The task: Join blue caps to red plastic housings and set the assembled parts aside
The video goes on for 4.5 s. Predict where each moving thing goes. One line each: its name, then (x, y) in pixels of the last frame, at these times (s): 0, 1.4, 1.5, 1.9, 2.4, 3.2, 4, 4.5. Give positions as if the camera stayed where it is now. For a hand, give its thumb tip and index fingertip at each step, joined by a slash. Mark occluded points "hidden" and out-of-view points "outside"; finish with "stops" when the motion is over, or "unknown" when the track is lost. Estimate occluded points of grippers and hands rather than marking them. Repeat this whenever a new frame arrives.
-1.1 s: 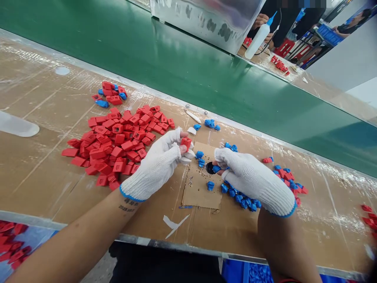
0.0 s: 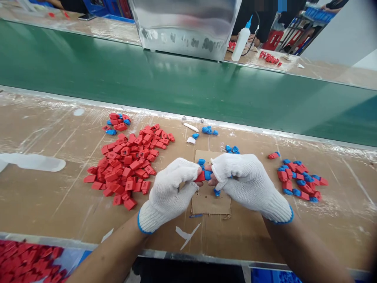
red plastic housing: hidden hidden hidden (158, 149) (180, 154) (179, 156) (205, 177) (204, 177)
left hand: (195, 175)/(198, 181) (147, 153)/(149, 150) (150, 152)/(150, 150) (161, 154)/(159, 147) (184, 155)/(180, 150) (186, 158)/(175, 155) (209, 182)/(204, 175) (210, 186)/(203, 175)
right hand: (214, 174)/(222, 188) (311, 162)/(309, 165) unknown

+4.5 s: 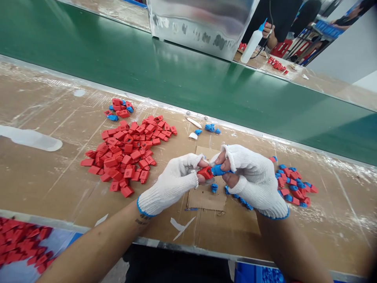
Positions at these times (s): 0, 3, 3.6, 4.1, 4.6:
red plastic housing: hidden hidden (185, 152) (187, 151) (199, 167)
blue plastic cap: hidden hidden (215, 169) (220, 170) (214, 162)
right hand: (220, 174)/(225, 175) (266, 181)/(260, 176) (222, 171)/(214, 170) (227, 171)/(220, 167) (209, 168)/(222, 170)

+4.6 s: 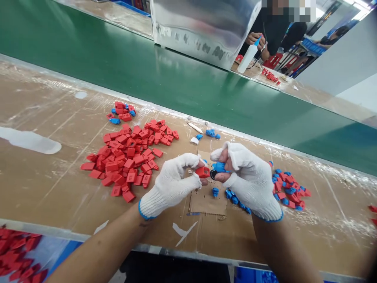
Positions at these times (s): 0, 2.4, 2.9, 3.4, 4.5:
red plastic housing: hidden hidden (185, 160) (192, 167) (195, 166)
blue plastic cap: hidden hidden hidden (257, 177) (221, 174)
left hand: (206, 179)/(201, 171) (160, 145)/(160, 140) (187, 162)/(185, 165) (192, 169)/(193, 169) (191, 167)/(200, 160)
right hand: (214, 173)/(228, 175) (280, 182)/(283, 176) (266, 188)/(264, 193) (257, 179)/(257, 180) (232, 176)/(215, 169)

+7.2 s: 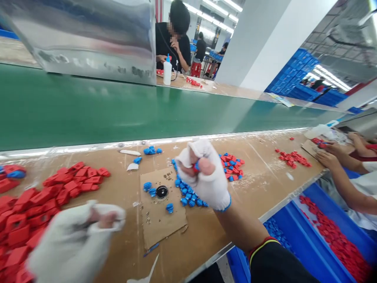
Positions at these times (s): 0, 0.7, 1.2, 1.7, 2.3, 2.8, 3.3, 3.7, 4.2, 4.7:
red plastic housing: hidden hidden hidden (98, 193) (104, 193) (120, 206) (124, 205) (128, 207) (135, 202) (100, 194)
blue plastic cap: hidden hidden hidden hidden hidden (144, 191) (136, 199) (141, 202) (140, 199) (165, 177)
right hand: (198, 161)/(193, 167) (232, 159)/(227, 158) (217, 182)/(213, 186) (178, 185)/(171, 194) (172, 184)/(166, 194) (141, 196)/(139, 193) (130, 208)/(135, 201) (137, 205)/(143, 212) (139, 197)/(147, 205) (171, 173)/(167, 183)

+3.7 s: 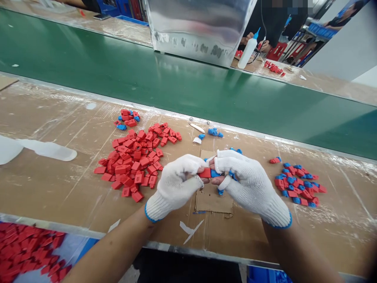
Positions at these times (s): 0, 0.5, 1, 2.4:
red plastic housing: (205, 172) (208, 170) (185, 152) (194, 159)
blue plastic cap: (215, 173) (216, 171) (238, 162) (232, 165)
left hand: (206, 178)/(199, 178) (201, 170)/(204, 178) (179, 155)/(179, 160) (195, 164)/(196, 155)
right hand: (211, 174)/(217, 183) (215, 169)/(221, 179) (245, 161)/(239, 169) (234, 164)/(236, 170)

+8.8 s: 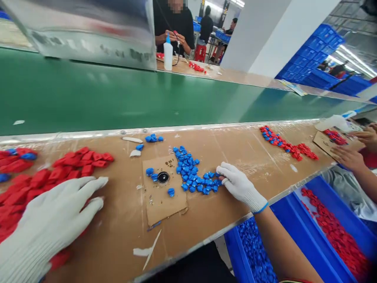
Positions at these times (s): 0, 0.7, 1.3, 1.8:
blue plastic cap: hidden (172, 156) (162, 174) (161, 175)
left hand: (92, 188)/(100, 183) (108, 179)/(117, 169) (119, 178)/(117, 173) (120, 178)/(120, 167)
right hand: (221, 177)/(214, 178) (175, 159)/(176, 163) (168, 172)/(164, 177) (169, 174)/(159, 171)

